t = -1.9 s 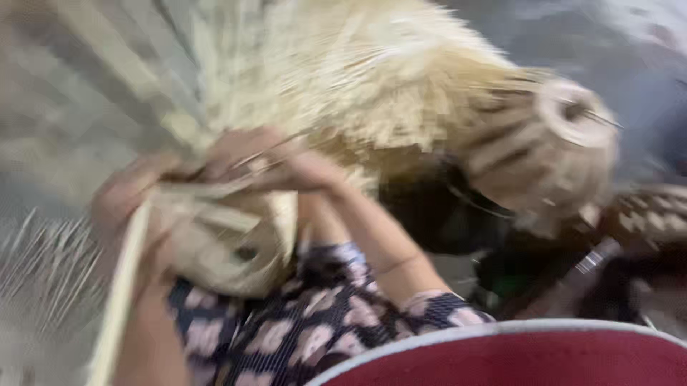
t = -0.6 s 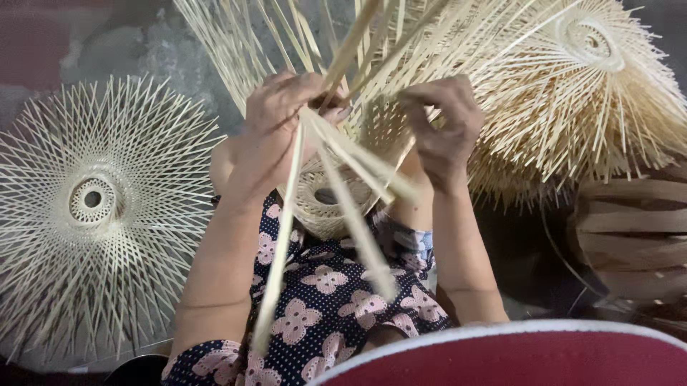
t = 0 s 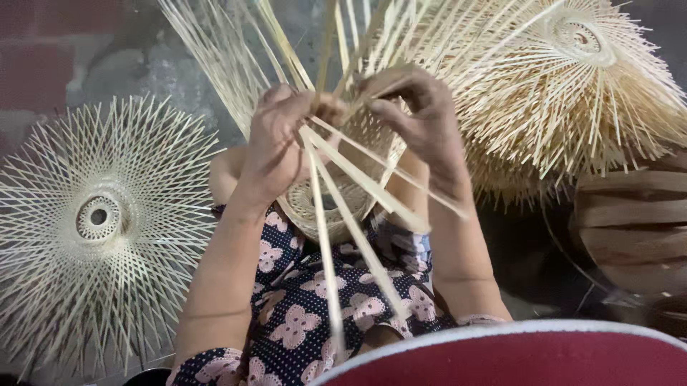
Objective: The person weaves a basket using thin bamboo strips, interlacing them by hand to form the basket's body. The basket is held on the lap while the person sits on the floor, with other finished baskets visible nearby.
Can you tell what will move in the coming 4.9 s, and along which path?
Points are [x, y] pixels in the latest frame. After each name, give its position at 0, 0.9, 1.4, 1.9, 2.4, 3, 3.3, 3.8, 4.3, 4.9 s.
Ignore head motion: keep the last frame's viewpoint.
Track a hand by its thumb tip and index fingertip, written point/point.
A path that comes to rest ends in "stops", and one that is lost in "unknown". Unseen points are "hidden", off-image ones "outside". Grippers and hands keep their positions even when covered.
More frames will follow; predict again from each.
left hand: [343, 139]/[340, 121] [322, 82]/[331, 74] [329, 82]/[339, 73] [321, 92]/[344, 68] [326, 84]/[336, 68] [339, 100]/[339, 103] [333, 103]/[333, 103] [334, 101]/[337, 113] [359, 100]/[360, 94] [349, 91]/[340, 100]
right hand: [369, 109]/[369, 98] [378, 118]/[392, 102] [377, 115]/[387, 107] [368, 136]/[386, 98] [366, 140]/[381, 102] [366, 136]/[369, 118] [348, 108]/[351, 101] [398, 92]/[408, 72] [367, 111]/[369, 96] [379, 111]/[377, 93]

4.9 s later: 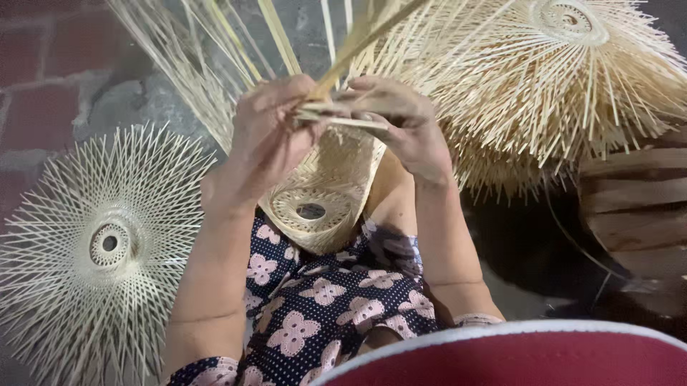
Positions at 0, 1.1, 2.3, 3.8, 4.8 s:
left hand: [333, 97]/[326, 107] [350, 90]/[353, 102] [349, 100]/[346, 101] [351, 104]/[346, 91] [356, 103]/[351, 107]
right hand: [364, 114]/[362, 97] [348, 126]/[348, 112] [365, 125]/[365, 115] [355, 112]/[357, 97] [352, 110]/[355, 96]

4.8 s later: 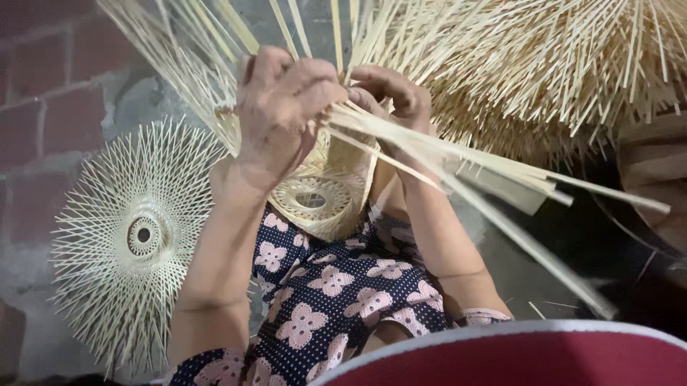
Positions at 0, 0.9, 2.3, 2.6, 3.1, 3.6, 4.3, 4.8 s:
partly woven bamboo basket with long loose strips: [322, 152] [316, 149] [308, 153] [302, 150] [306, 152] [306, 153] [309, 151] [313, 149]
left hand: [349, 87]/[345, 92] [345, 84]/[330, 32] [310, 83]/[326, 84] [323, 95]/[329, 83] [328, 85]/[339, 88] [316, 94]/[322, 88] [339, 87]/[340, 97] [318, 89]/[338, 70]
right hand: [353, 95]/[355, 79] [356, 128]/[360, 113] [341, 124]/[345, 109] [361, 111]/[362, 104] [353, 127]/[357, 113] [343, 128]/[346, 112] [367, 112]/[364, 101] [368, 105]/[371, 89]

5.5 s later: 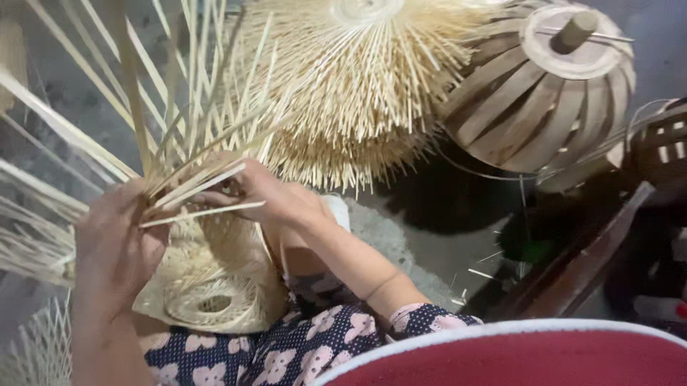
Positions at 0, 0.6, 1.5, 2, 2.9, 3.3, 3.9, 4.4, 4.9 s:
partly woven bamboo basket with long loose strips: [193, 247] [189, 243] [173, 259] [173, 262] [181, 258] [181, 258] [176, 256] [184, 252] [180, 257]
left hand: [169, 212]/[163, 187] [145, 211]/[155, 173] [166, 199]/[176, 193] [165, 212]/[163, 184] [185, 202]/[181, 186] [164, 208]/[163, 177] [131, 192]/[143, 180] [162, 186]/[153, 181] [165, 187]/[161, 193]
right hand: [201, 187]/[183, 172] [239, 163]/[240, 153] [185, 192]/[178, 181] [212, 189]/[206, 177] [204, 182]/[196, 169] [171, 177]/[169, 160] [205, 156]/[205, 148] [214, 164]/[221, 157] [175, 182]/[169, 152]

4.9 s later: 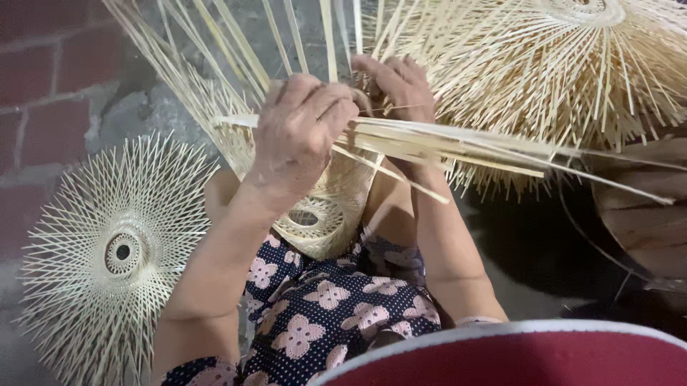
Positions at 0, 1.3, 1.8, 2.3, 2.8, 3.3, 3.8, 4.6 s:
partly woven bamboo basket with long loose strips: [320, 166] [312, 162] [314, 162] [312, 163] [310, 165] [310, 166] [310, 167] [304, 171]
left hand: [349, 100]/[342, 103] [323, 96]/[336, 94] [319, 118]/[339, 104] [315, 118]/[334, 101] [327, 109]/[344, 102] [322, 111]/[347, 103] [321, 109]/[350, 103] [348, 109]/[355, 101]
right hand: [346, 99]/[359, 70] [363, 124]/[376, 107] [359, 116]/[363, 107] [378, 102]/[376, 95] [366, 146]/[367, 120] [363, 155]/[361, 124] [367, 148]/[366, 124] [383, 104]/[390, 87]

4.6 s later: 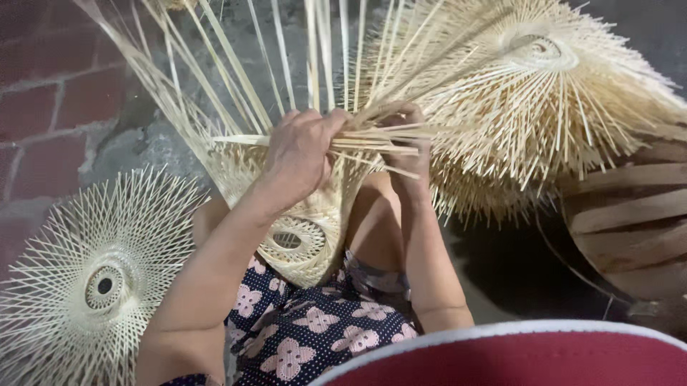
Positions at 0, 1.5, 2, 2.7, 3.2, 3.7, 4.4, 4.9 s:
partly woven bamboo basket with long loose strips: [301, 191] [304, 190] [305, 198] [301, 198] [298, 197] [299, 198] [296, 198] [300, 208]
left hand: [342, 134]/[348, 127] [349, 127]/[345, 126] [354, 132]/[352, 129] [318, 139]/[345, 106] [318, 128]/[320, 138] [327, 136]/[339, 130] [311, 125]/[324, 110] [339, 137]/[342, 138]
right hand: [373, 130]/[379, 115] [355, 112]/[371, 92] [349, 120]/[358, 87] [363, 111]/[369, 100] [355, 131]/[355, 114] [379, 151]/[373, 139] [373, 130]/[378, 113] [363, 105]/[355, 78]

